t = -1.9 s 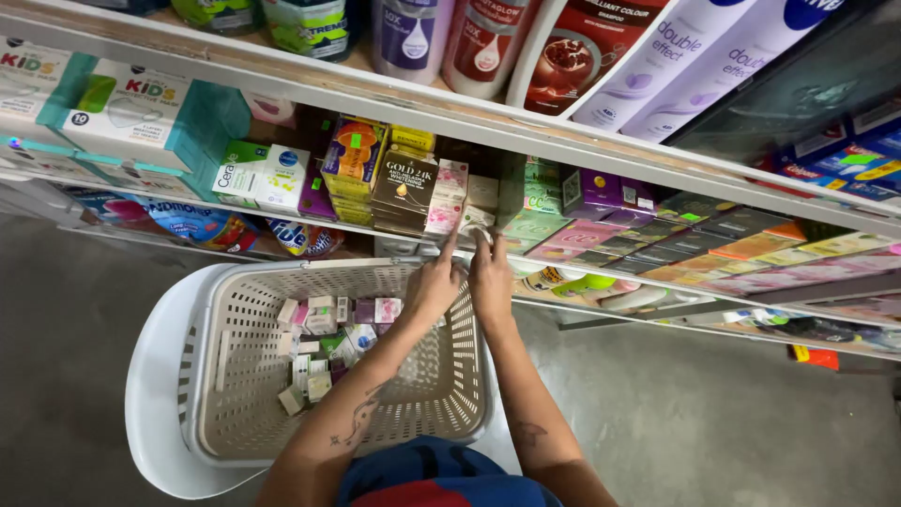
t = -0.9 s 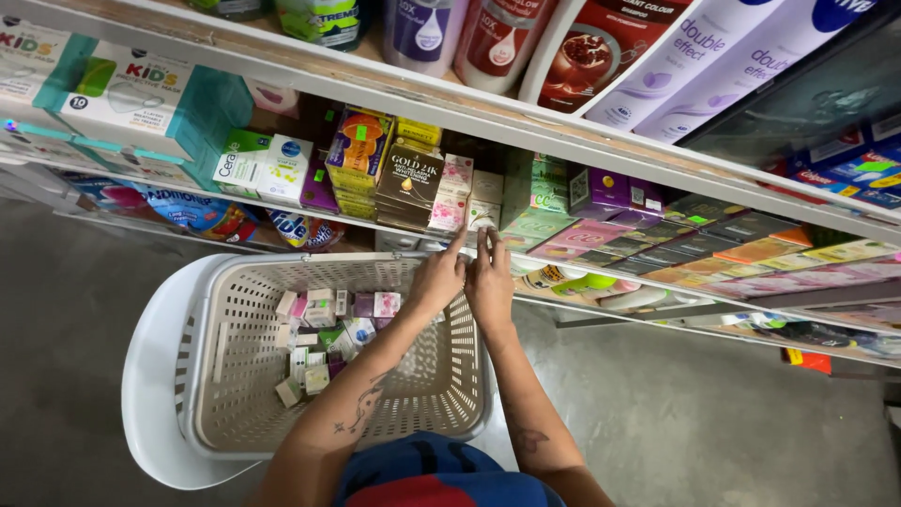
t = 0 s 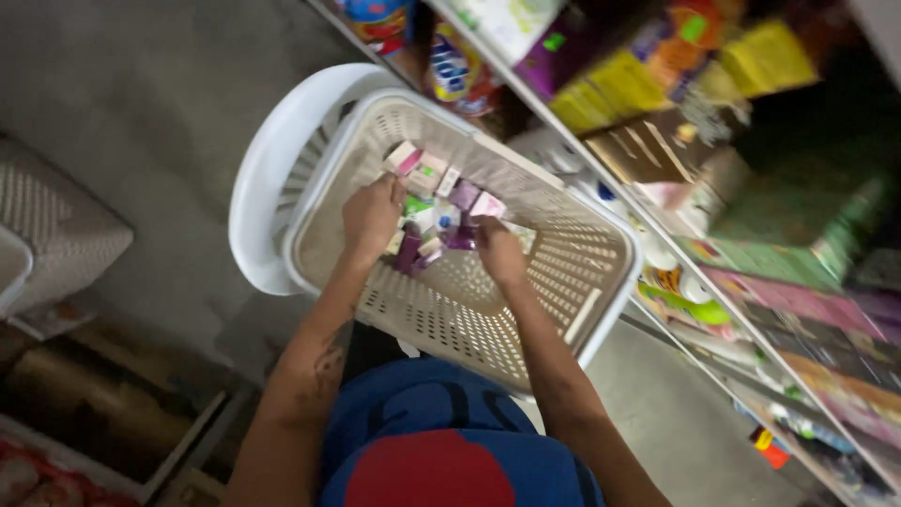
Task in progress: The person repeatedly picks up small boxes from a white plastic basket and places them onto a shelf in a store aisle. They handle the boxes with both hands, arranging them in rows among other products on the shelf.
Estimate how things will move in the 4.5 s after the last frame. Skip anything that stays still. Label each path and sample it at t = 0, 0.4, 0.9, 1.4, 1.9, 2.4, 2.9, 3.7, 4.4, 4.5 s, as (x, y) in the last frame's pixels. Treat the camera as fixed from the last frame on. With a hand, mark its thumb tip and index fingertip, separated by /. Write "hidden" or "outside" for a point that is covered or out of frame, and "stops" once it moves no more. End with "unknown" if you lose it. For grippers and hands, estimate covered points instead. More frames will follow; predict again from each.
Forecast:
cream box with green price sticker: hidden hidden hidden (413, 193) (428, 186) (407, 206) (436, 181) (438, 175) (427, 197) (422, 205)
pink and white floral box: (404, 158) (404, 158) (426, 152) (408, 166) stops
left hand: (401, 181)/(395, 186) (379, 205)/(377, 207) (407, 258)/(406, 253) (411, 204)/(386, 187) (401, 267)/(399, 269) (390, 198)/(403, 209) (394, 217)/(395, 217) (405, 258)/(397, 253) (408, 255)/(401, 255) (407, 224)/(387, 210)
right hand: (477, 234)/(477, 219) (419, 237)/(413, 228) (420, 152)/(430, 154) (426, 192)/(421, 177) (427, 199)/(429, 174) (417, 219)/(418, 209) (441, 194)/(444, 164) (435, 202)/(441, 177) (426, 219)/(436, 181) (419, 229)/(428, 189)

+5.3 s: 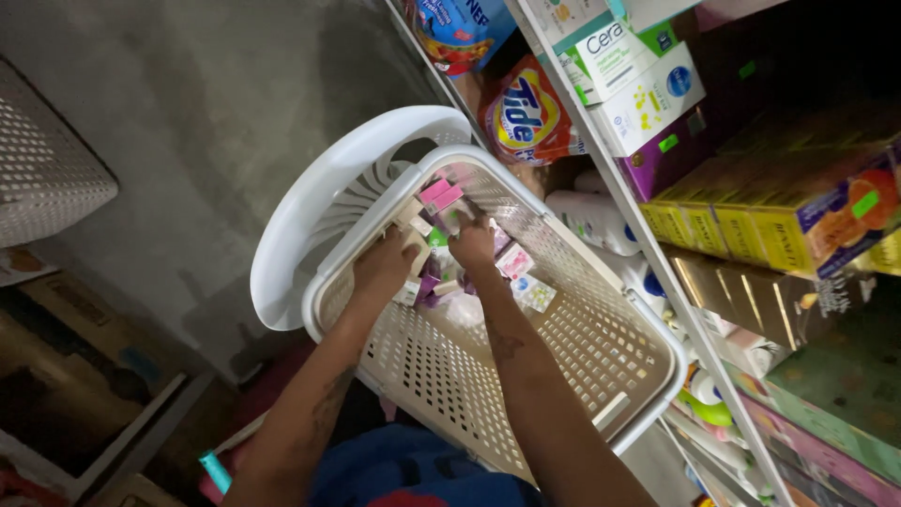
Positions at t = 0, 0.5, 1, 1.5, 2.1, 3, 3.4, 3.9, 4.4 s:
cream box with green price sticker: (456, 217) (456, 252) (658, 346) hidden hidden hidden (783, 327) stops
left hand: (416, 249)/(394, 226) (439, 257)/(444, 255) (610, 339)/(622, 303) (672, 306)/(732, 281) (665, 293)/(719, 276) (666, 301)/(716, 283) (659, 316)/(700, 287) (688, 358)/(708, 327) (481, 237)/(471, 245)
right hand: (452, 237)/(458, 207) (489, 263)/(486, 242) (633, 368)/(673, 333) (753, 285)/(749, 274) (745, 270)/(770, 258) (768, 299)/(774, 287) (702, 388)/(736, 366) (674, 383)/(697, 361) (502, 302)/(502, 294)

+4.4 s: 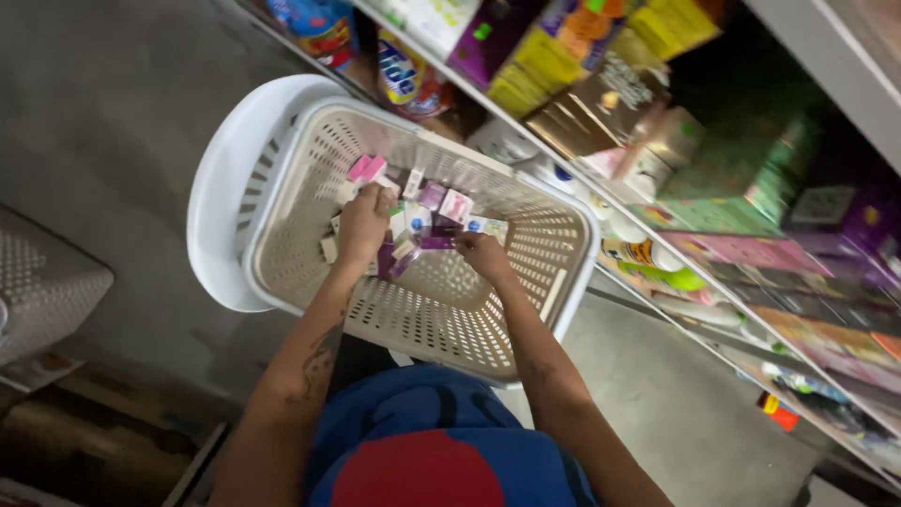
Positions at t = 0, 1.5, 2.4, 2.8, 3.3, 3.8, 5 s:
pink and white floral box: (456, 206) (502, 218) (590, 197) (590, 192) (602, 167) stops
left hand: (388, 188)/(388, 201) (484, 221)/(491, 210) (560, 220)/(573, 188) (552, 221)/(564, 183) (555, 233)/(567, 191) (563, 235)/(569, 176) (540, 200)/(549, 196)
right hand: (458, 245)/(457, 240) (514, 222)/(518, 196) (590, 219)/(590, 201) (587, 213)/(589, 206) (585, 207)/(584, 207) (578, 221)/(591, 202) (569, 221)/(589, 205)

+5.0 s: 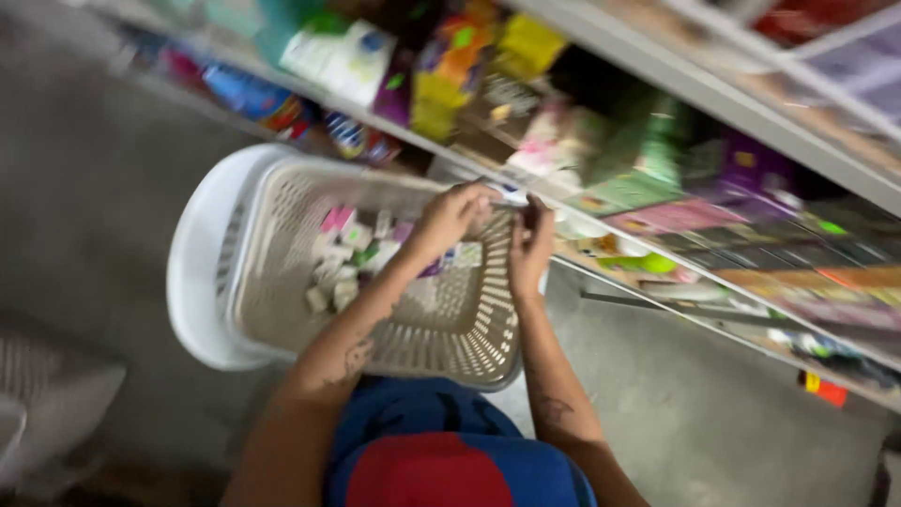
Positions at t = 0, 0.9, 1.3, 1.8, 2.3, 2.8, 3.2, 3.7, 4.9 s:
pink and white floral box: (339, 220) (339, 220) (338, 231) (346, 233) (364, 239) (432, 219) (471, 247) (532, 185) (532, 165)
left hand: (485, 200)/(495, 195) (349, 293)/(348, 291) (356, 310)/(354, 304) (359, 313)/(357, 309) (356, 253)/(338, 226) (414, 220)/(420, 208) (464, 212)/(466, 212) (489, 225)/(493, 200) (504, 225)/(499, 181)
right hand: (519, 215)/(532, 196) (367, 263)/(363, 250) (351, 253)/(335, 228) (350, 253)/(342, 230) (395, 221)/(390, 240) (475, 204)/(449, 233) (492, 239)/(484, 223) (537, 204)/(544, 203) (532, 186)/(542, 172)

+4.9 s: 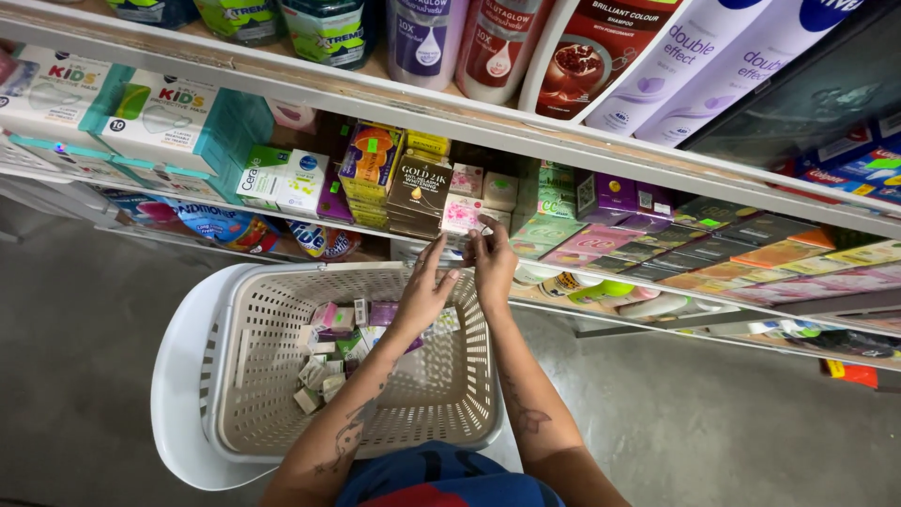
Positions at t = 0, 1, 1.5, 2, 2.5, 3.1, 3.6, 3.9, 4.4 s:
left hand: (457, 272)/(443, 235) (419, 257)/(402, 227) (412, 250)/(385, 215) (411, 251)/(386, 216) (410, 246)/(388, 216) (454, 268)/(456, 227) (449, 269)/(458, 222) (448, 271)/(458, 221) (442, 262)/(473, 220)
right hand: (472, 232)/(478, 218) (467, 238)/(470, 192) (464, 233)/(469, 195) (441, 233)/(449, 220) (446, 227)/(451, 221) (486, 241)/(486, 222) (485, 246)/(483, 219) (484, 247)/(482, 218) (492, 230)/(498, 200)

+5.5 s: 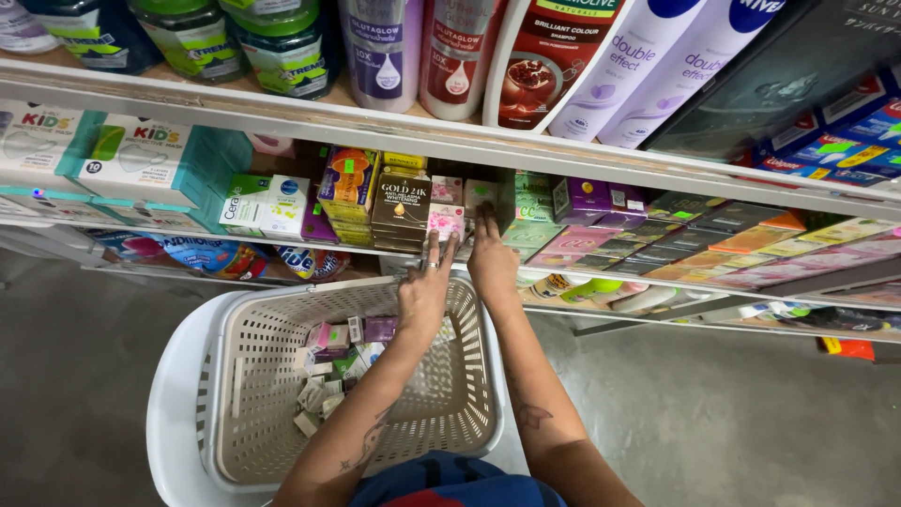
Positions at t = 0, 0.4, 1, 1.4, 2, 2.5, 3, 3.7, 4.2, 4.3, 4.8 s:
white box with green logo: hidden hidden hidden hidden hidden hidden (351, 395) (358, 325) (395, 291) (400, 290) (420, 284)
left hand: (421, 280)/(449, 232) (421, 274)/(447, 231) (423, 279)/(446, 232) (415, 286)/(435, 234) (357, 328)/(353, 334) (318, 379)/(317, 383) (322, 406)/(320, 399) (342, 329)/(349, 329) (414, 315)/(380, 274) (415, 309)/(381, 270) (435, 310)/(399, 272)
right hand: (480, 246)/(483, 213) (480, 247)/(482, 214) (482, 249)/(482, 212) (481, 254)/(485, 214) (421, 321)/(420, 314) (393, 370)/(392, 371) (371, 413)/(362, 387) (364, 312)/(356, 308) (431, 283)/(412, 268) (430, 295)/(411, 275) (439, 290)/(429, 270)

